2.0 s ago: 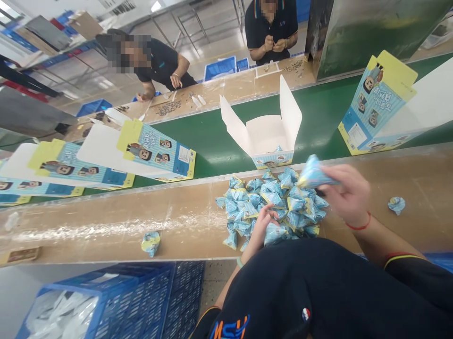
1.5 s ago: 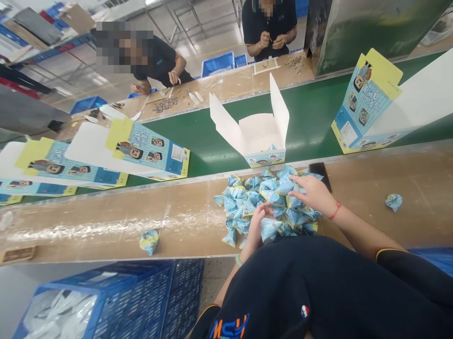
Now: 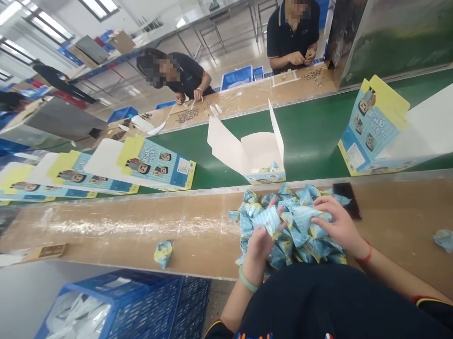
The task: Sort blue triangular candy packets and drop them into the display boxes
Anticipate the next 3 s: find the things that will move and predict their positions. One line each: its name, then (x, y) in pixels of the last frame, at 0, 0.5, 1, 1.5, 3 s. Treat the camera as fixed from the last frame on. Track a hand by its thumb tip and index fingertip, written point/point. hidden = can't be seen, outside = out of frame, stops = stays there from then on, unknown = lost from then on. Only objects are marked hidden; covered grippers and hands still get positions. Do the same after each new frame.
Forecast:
blue triangular candy packet: (269, 220) (241, 154) hidden hidden hidden
left hand: (271, 227)/(280, 213) (246, 159)/(237, 149) (248, 177)/(245, 175) (283, 198)/(277, 197) (322, 230)/(313, 225)
right hand: (312, 218)/(312, 215) (317, 195)/(315, 190) (323, 215)/(312, 196) (339, 222)/(329, 212) (384, 204)/(375, 199)

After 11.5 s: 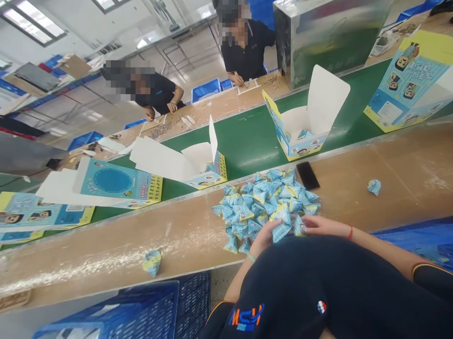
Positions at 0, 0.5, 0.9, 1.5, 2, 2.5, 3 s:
blue triangular candy packet: (282, 226) (260, 224) (260, 228) (274, 237) (274, 239) (272, 233) hidden
blue triangular candy packet: (299, 226) (305, 194) (345, 199) (270, 219) hidden hidden hidden
blue triangular candy packet: hidden hidden hidden hidden (309, 187) (292, 183) hidden
left hand: (283, 220)/(293, 220) (258, 217)/(264, 210) (259, 222)/(264, 216) (275, 228)/(275, 214) (274, 228)/(274, 213) (269, 221)/(272, 212) (260, 218)/(264, 207)
right hand: (302, 230)/(299, 228) (311, 199)/(311, 194) (354, 208)/(349, 199) (277, 207)/(275, 198) (315, 181)/(318, 174) (290, 189)/(291, 179) (303, 210)/(294, 196)

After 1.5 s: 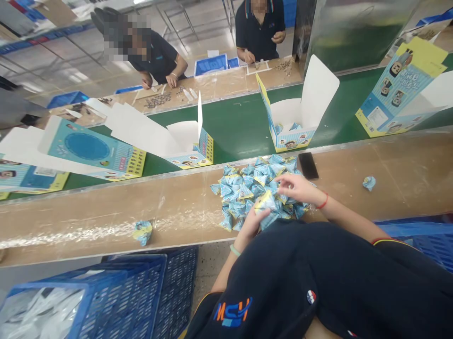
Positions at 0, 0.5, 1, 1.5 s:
blue triangular candy packet: hidden (311, 170) (292, 170) hidden
left hand: (270, 209)/(270, 198) (269, 209)/(270, 197) (264, 203)/(267, 196) (256, 199)/(261, 190)
right hand: (275, 190)/(273, 182) (319, 164)/(321, 160) (289, 175)/(291, 166) (303, 191)/(294, 180)

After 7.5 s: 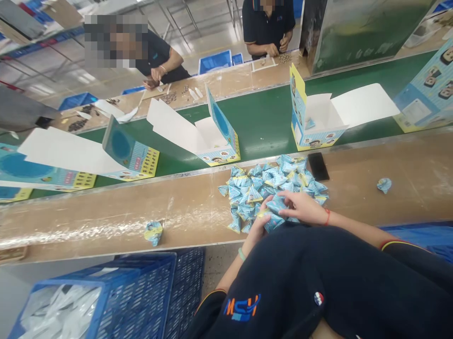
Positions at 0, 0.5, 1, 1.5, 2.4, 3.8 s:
blue triangular candy packet: (277, 204) (299, 179) hidden hidden hidden hidden
blue triangular candy packet: hidden hidden hidden (305, 180) (279, 195) hidden
left hand: (269, 215)/(271, 195) (259, 209)/(264, 198) (256, 205)/(259, 204) (245, 203)/(239, 188) (254, 192)/(253, 187) (272, 161)/(271, 150)
right hand: (277, 210)/(277, 200) (308, 179)/(301, 170) (272, 202)/(270, 190) (309, 170)/(308, 173) (277, 190)/(280, 194) (282, 174)/(281, 169)

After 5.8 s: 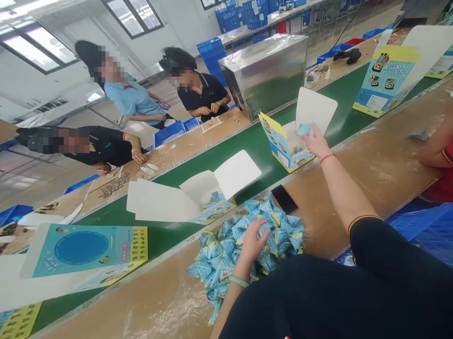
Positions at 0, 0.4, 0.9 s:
left hand: (267, 231)/(267, 224) (279, 248)/(281, 241) (303, 280)/(304, 279)

